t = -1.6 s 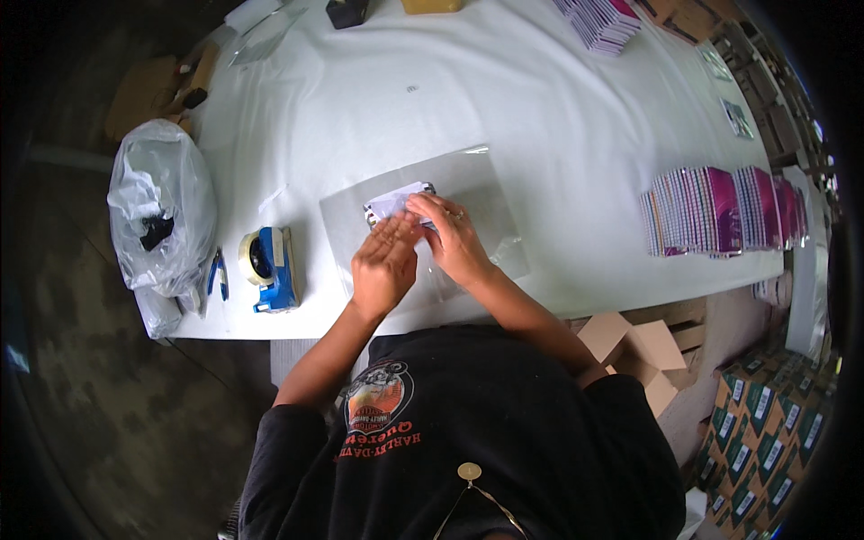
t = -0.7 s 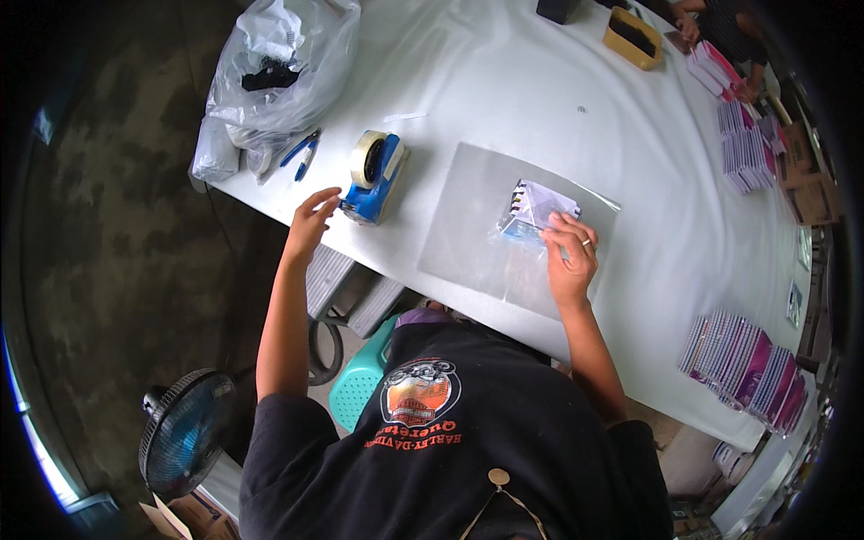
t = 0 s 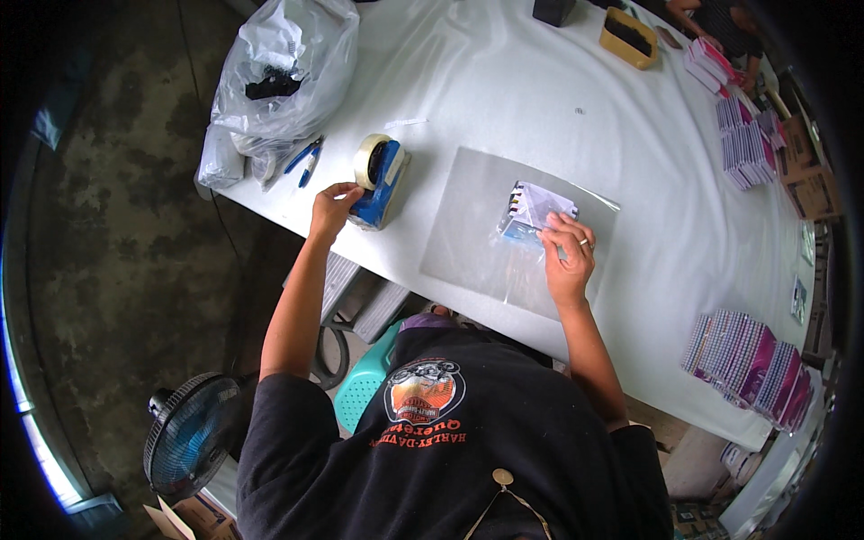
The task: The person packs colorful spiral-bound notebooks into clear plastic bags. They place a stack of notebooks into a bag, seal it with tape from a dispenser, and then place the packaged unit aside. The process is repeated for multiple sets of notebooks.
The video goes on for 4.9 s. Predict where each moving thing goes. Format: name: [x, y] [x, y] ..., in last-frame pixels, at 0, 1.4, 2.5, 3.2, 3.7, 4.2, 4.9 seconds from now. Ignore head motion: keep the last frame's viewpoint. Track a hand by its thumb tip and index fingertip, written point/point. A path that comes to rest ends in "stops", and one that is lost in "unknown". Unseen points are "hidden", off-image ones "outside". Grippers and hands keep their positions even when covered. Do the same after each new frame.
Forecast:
bagged stack of spiral notebooks: [537, 215] [525, 221] [540, 215] [509, 206] [751, 325] [739, 354] [739, 354]
blue tape dispenser: [378, 182] [378, 182] [378, 182] [378, 182] hidden hidden [382, 126]
stack of flat clear plastic bags: [513, 235] [513, 235] [513, 235] [513, 235] [513, 235] [513, 235] [533, 229]
left hand: [360, 187]/[359, 191] [521, 228]/[507, 252] [315, 184]/[323, 190] [503, 237]/[498, 186] [749, 333]/[789, 346] [647, 247]/[687, 213] [389, 155]/[340, 129]
right hand: [543, 234]/[546, 235] [536, 242]/[536, 231] [557, 240]/[564, 205] [544, 239]/[556, 206] [749, 404]/[784, 401] [703, 388]/[727, 395] [595, 260]/[636, 264]

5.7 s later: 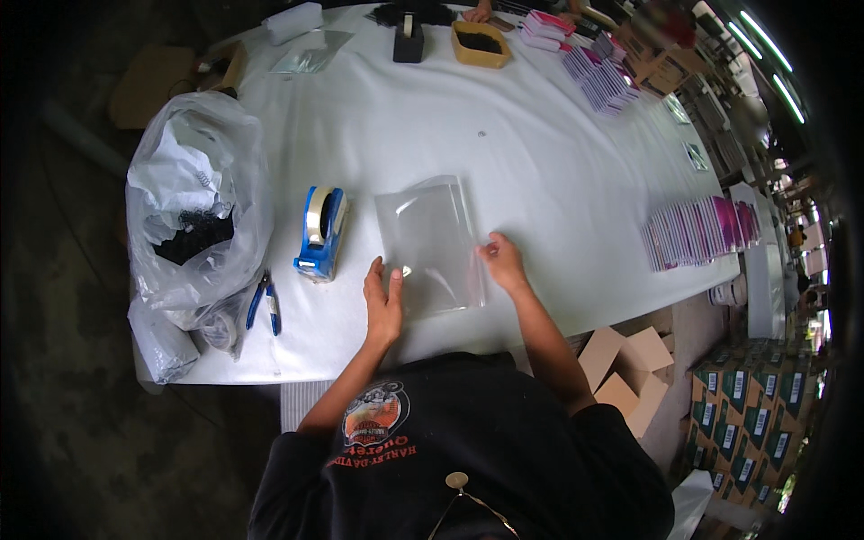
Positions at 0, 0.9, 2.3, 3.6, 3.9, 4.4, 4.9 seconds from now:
stack of flat clear plastic bags: [431, 247] [341, 107] [326, 115] stops
white paper wrapper: [163, 340] [156, 331] [391, 247] [385, 253] [381, 257] [392, 257] [388, 254]
blue-handled pliers: [265, 302] [265, 302] [294, 330] [373, 289] [302, 319] [279, 306] [279, 306]
left hand: [398, 273]/[377, 260] [174, 339]/[130, 347] [280, 321]/[269, 323] [375, 285]/[348, 285] [303, 308]/[287, 311] [387, 266]/[350, 247] [329, 247]/[334, 253]
right hand: [477, 250]/[492, 234] [374, 107]/[367, 108] [396, 212]/[416, 188] [390, 211]/[393, 189] [378, 254]/[392, 189] [394, 259]/[393, 194] [429, 238]/[419, 198]

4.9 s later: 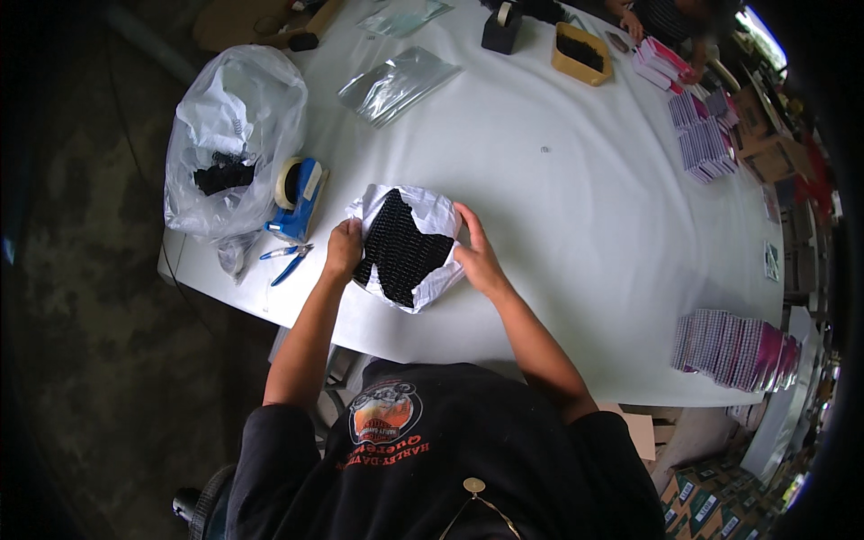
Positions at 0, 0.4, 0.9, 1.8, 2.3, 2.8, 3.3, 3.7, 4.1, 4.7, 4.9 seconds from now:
white paper wrapper: [412, 243] [348, 217] [335, 193] [357, 161] [243, 144] [260, 161] [226, 256] [161, 278] [267, 99] hidden hidden
bundle of black spiral coils: [401, 248] [395, 248] [397, 232] [379, 245] [373, 238] stops
large translucent plastic bag of scraps: [235, 143] [235, 143] [235, 143] [235, 143] [235, 143] [235, 143] [235, 143] [235, 143] [235, 143] [218, 144] [205, 133]
left hand: [356, 216]/[363, 222] [328, 210]/[346, 214] [300, 178]/[302, 171] [289, 173]/[283, 175] [191, 221]/[205, 210] [210, 238]/[227, 214] [230, 278]/[234, 254] [177, 269]/[176, 253] [215, 129]/[202, 109] [246, 117]/[234, 111] [214, 126]/[208, 106]
right hand: [450, 246]/[456, 201] [439, 190]/[433, 189] [412, 219]/[429, 220] [430, 234]/[462, 229] [436, 250]/[492, 204] [289, 183]/[302, 106] [323, 214]/[304, 195] [297, 216]/[283, 196] [303, 99]/[319, 74] [198, 82]/[203, 79] [190, 68]/[197, 59]

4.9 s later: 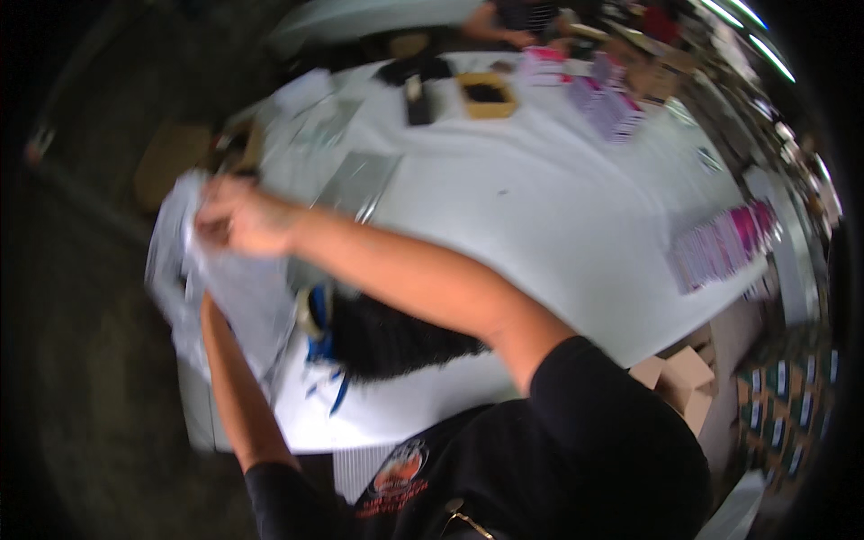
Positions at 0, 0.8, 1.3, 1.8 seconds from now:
teal plastic stool: hidden hidden [545, 507] [520, 515]
left hand: [213, 273]/[201, 254] [342, 330]/[333, 316] [582, 262]/[583, 242] [674, 392]/[682, 387]
right hand: [202, 208]/[205, 199] [562, 287]/[553, 271] [576, 475]/[589, 475] [528, 491]/[538, 496]

